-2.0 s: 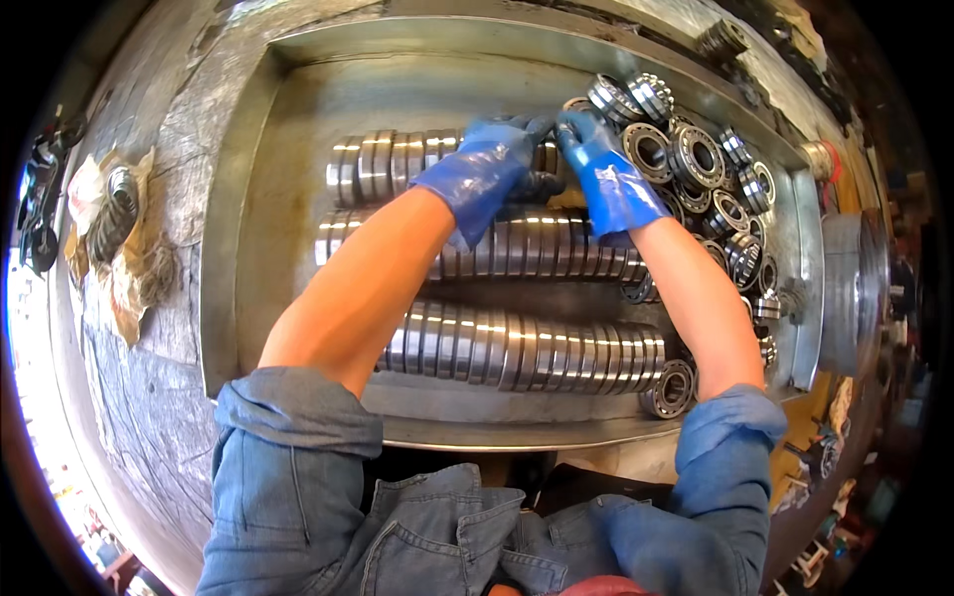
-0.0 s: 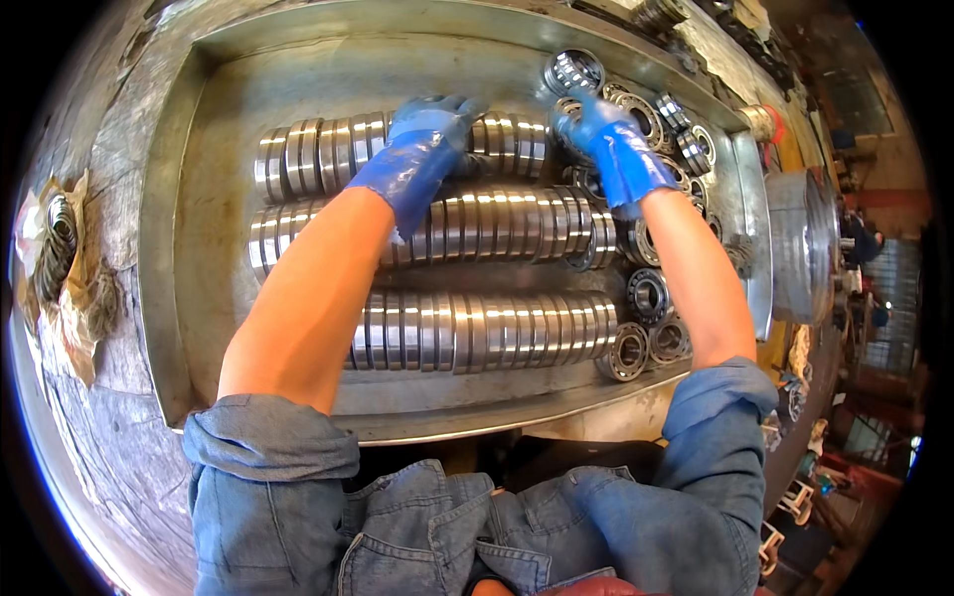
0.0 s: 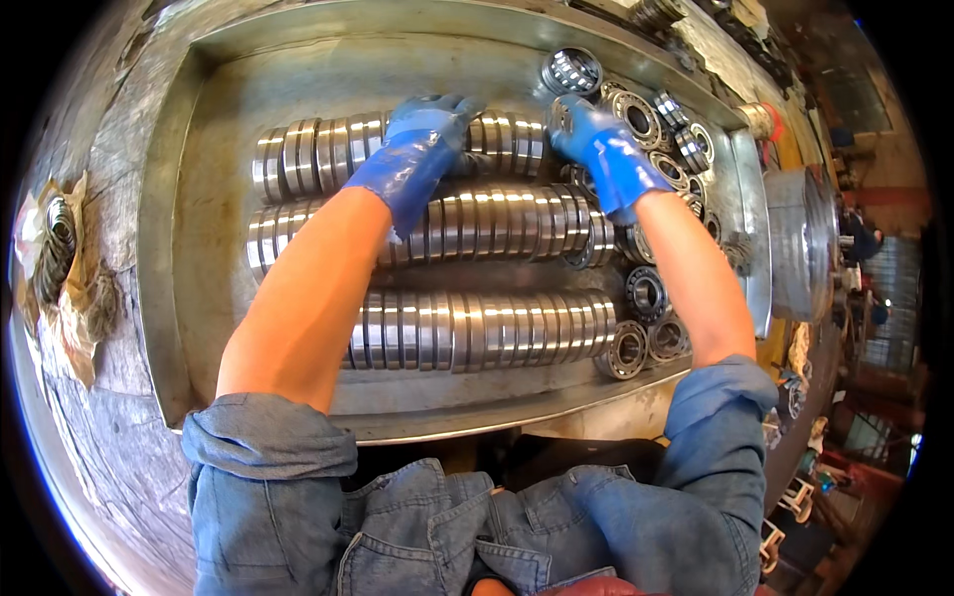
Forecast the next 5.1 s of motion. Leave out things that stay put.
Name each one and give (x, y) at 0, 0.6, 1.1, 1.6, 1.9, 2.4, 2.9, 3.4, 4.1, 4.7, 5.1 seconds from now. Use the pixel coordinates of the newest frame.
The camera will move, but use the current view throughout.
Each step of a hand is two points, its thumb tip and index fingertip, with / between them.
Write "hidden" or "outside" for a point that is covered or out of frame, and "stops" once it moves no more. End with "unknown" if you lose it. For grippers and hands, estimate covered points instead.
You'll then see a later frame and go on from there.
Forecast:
steel roller bearing: (563, 119) (560, 147) (545, 146) stops
steel roller bearing: (635, 118) (635, 118) (617, 105) (571, 134) (579, 140) (573, 158) stops
steel roller bearing: hidden (590, 176) (590, 176) (590, 176) (590, 176) (590, 176) (592, 177) (593, 179) (593, 173) (625, 225) (643, 251)
left hand: (466, 159)/(477, 101) (480, 165)/(476, 100) (462, 155)/(464, 99) (460, 158)/(467, 97) (477, 162)/(476, 97) (470, 171)/(470, 111) (472, 166)/(472, 108) (463, 166)/(463, 107) (464, 163)/(465, 105) (473, 164)/(472, 107) (499, 168)/(479, 144)
right hand: (551, 125)/(568, 99) (571, 120)/(571, 117) (603, 112)/(626, 86) (589, 128)/(584, 110) (580, 158)/(582, 136) (600, 155)/(602, 128) (582, 168)/(583, 163) (582, 180)/(574, 180) (579, 214)/(574, 203) (619, 189)/(605, 177) (617, 203)/(614, 187)

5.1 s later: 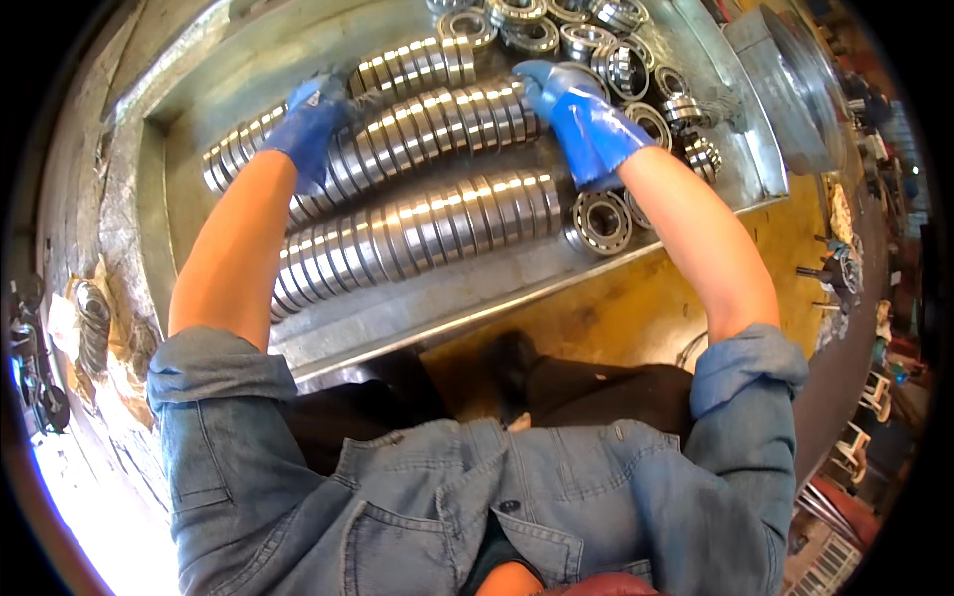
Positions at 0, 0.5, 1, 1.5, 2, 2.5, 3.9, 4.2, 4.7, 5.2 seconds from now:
steel bearing with swivelling roller cage: outside outside outside outside outside outside (523, 100) (568, 114) (549, 129) (543, 127)
steel roller bearing: (534, 104) (509, 75) (509, 75) (509, 75) (509, 75) (509, 75) hidden hidden hidden hidden
steel roller bearing: (467, 27) (467, 27) (467, 27) (464, 29) (497, 54) (488, 60) hidden hidden hidden hidden
left hand: (363, 97)/(353, 88) (463, 79)/(448, 33) (460, 82)/(442, 39) (475, 85)/(441, 29) (478, 68)/(451, 20) (456, 88)/(449, 38) (456, 75)/(492, 74) (493, 79)/(530, 87) (501, 100)/(500, 77) (493, 98)/(489, 64)
right hand: (520, 82)/(518, 71) (475, 37)/(446, 30) (472, 14)/outside (456, 39)/(452, 31) (491, 21)/(488, 26) (432, 7)/outside (535, 66)/(491, 71) (586, 69)/(531, 70) (587, 122)/(519, 83) (601, 90)/(553, 89)

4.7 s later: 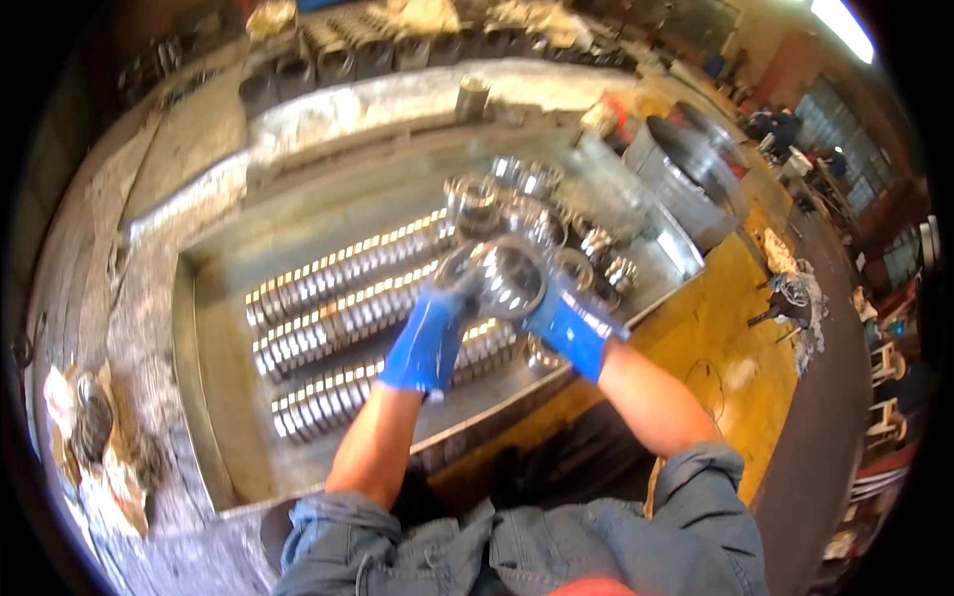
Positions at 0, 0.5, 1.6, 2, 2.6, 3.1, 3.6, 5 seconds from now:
steel bearing with swivelling roller cage: (507, 277) (507, 280) (519, 276) (501, 307) (508, 231) (458, 221) (465, 216) (465, 216)
left hand: (478, 264)/(475, 250) (472, 265)/(467, 242) (487, 264)/(489, 253) (475, 272)/(495, 277) (434, 241)/(409, 209) (395, 248)/(393, 233) (410, 282)/(413, 250) (452, 295)/(438, 259)
right hand: (524, 266)/(487, 252) (537, 247)/(508, 253) (533, 252)/(524, 248) (512, 267)/(509, 255) (500, 217)/(511, 200) (454, 210)/(454, 201) (504, 251)/(508, 226) (540, 298)/(533, 295)

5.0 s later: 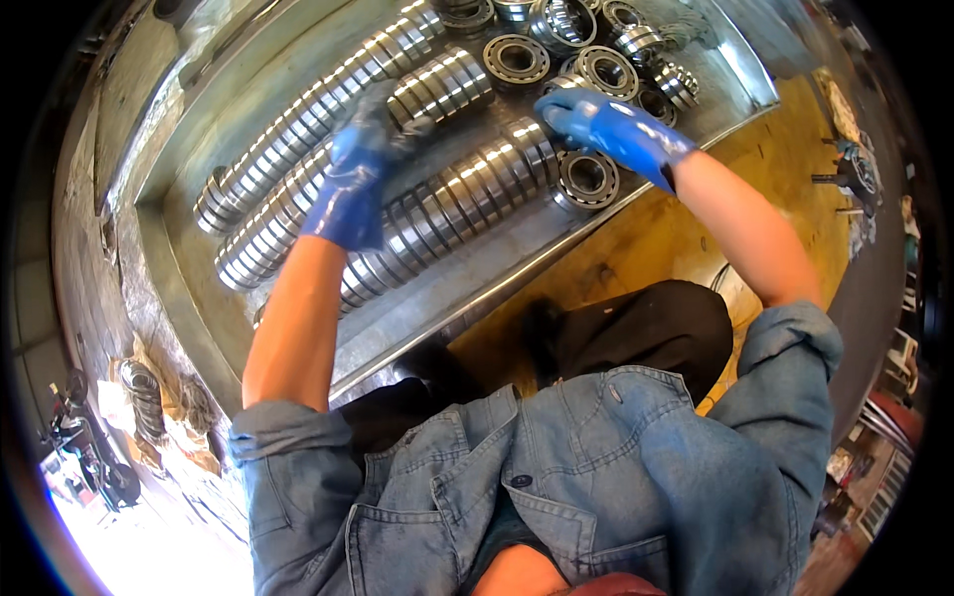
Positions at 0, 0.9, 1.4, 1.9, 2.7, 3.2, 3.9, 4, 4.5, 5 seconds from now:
steel roller bearing: (566, 98) (566, 98) (566, 96) (577, 126) (574, 123) (571, 122) (580, 135) stops
steel roller bearing: (516, 60) (516, 60) (516, 60) (516, 60) (516, 60) (516, 60) (516, 60) (499, 60) (477, 63) (493, 63)
left hand: (425, 126)/(397, 83) (552, 183)/(543, 114) (570, 177)/(536, 115) (560, 156)/(535, 103) (554, 148)/(530, 98) (577, 172)/(546, 110) (574, 157)/(542, 106) (564, 155)/(537, 106) (548, 134)/(537, 94) (468, 63)/(472, 43)
right hand: (551, 116)/(541, 109) (584, 162)/(575, 126) (561, 94)/(555, 68) (570, 112)/(553, 80) (583, 123)/(557, 91) (582, 101)/(569, 96) (535, 83)/(539, 82) (502, 91)/(492, 60) (488, 74)/(465, 45) (437, 1)/outside

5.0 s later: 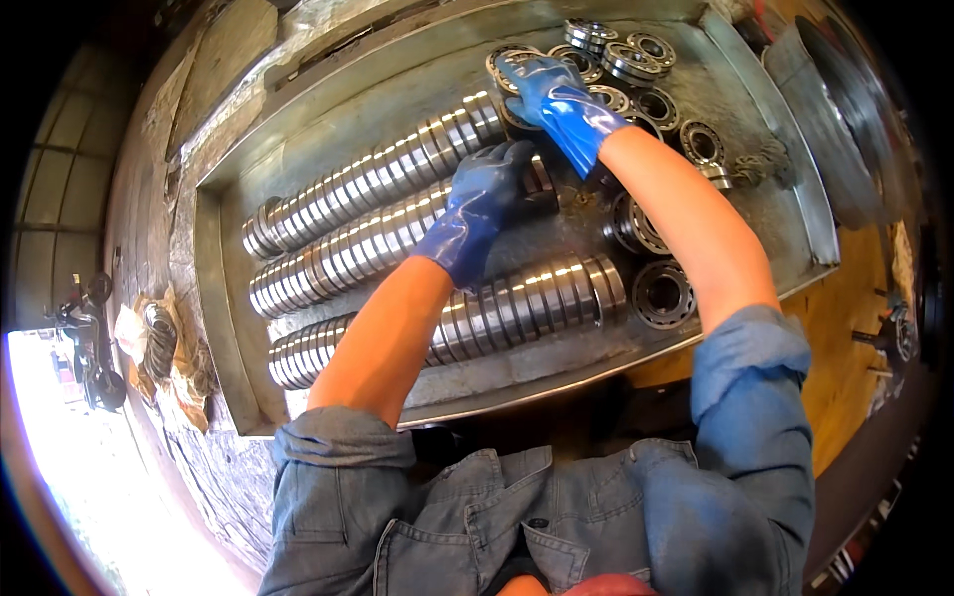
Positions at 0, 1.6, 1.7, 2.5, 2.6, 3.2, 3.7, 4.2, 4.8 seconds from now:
steel roller bearing: (514, 67) (565, 172) stops
steel roller bearing: hidden (514, 61) (514, 61) (506, 66) (511, 64) (539, 103) stops
left hand: (519, 172)/(530, 149) (563, 199)/(544, 148) (563, 200)/(543, 148) (561, 198)/(532, 142) (563, 194)/(532, 140) stops
right hand: (509, 90)/(502, 57) (516, 112)/(507, 72) (514, 107)/(511, 70) (488, 61)/(514, 64) (499, 70)/(508, 57) (535, 85)/(528, 84) (583, 125)/(609, 92) (631, 110)/(664, 69) (620, 119)/(633, 98)

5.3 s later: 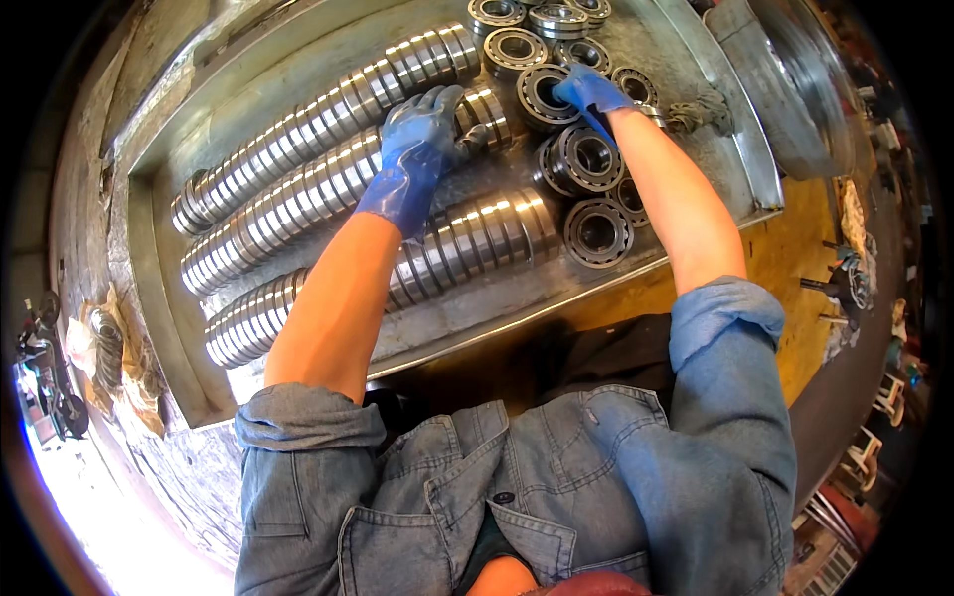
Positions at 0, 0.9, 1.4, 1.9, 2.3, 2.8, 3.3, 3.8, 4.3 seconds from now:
steel bearing with swivelling roller cage: (547, 94) (510, 112) stops
steel roller bearing: (598, 232) (598, 232) (584, 228) (557, 215) (575, 218) hidden hidden hidden hidden
steel roller bearing: (590, 158) (590, 158) (590, 158) (590, 158) (576, 144) (582, 155) (574, 200) (574, 222) (578, 226)
left hand: (473, 131)/(453, 87) (468, 131)/(442, 87) (468, 132)/(445, 87) (546, 228)/(559, 178) (577, 242)/(551, 187) (577, 225)/(585, 208) (585, 224)/(575, 168) (577, 224)/(568, 170) (588, 248)/(581, 179)
right hand: (560, 96)/(557, 92) (571, 159)/(598, 148) (604, 213)/(618, 218) (569, 194)/(562, 186) (577, 169)/(550, 136) (591, 164)/(590, 127) (584, 198)/(570, 172) (576, 158)/(556, 146) (606, 219)/(591, 175)

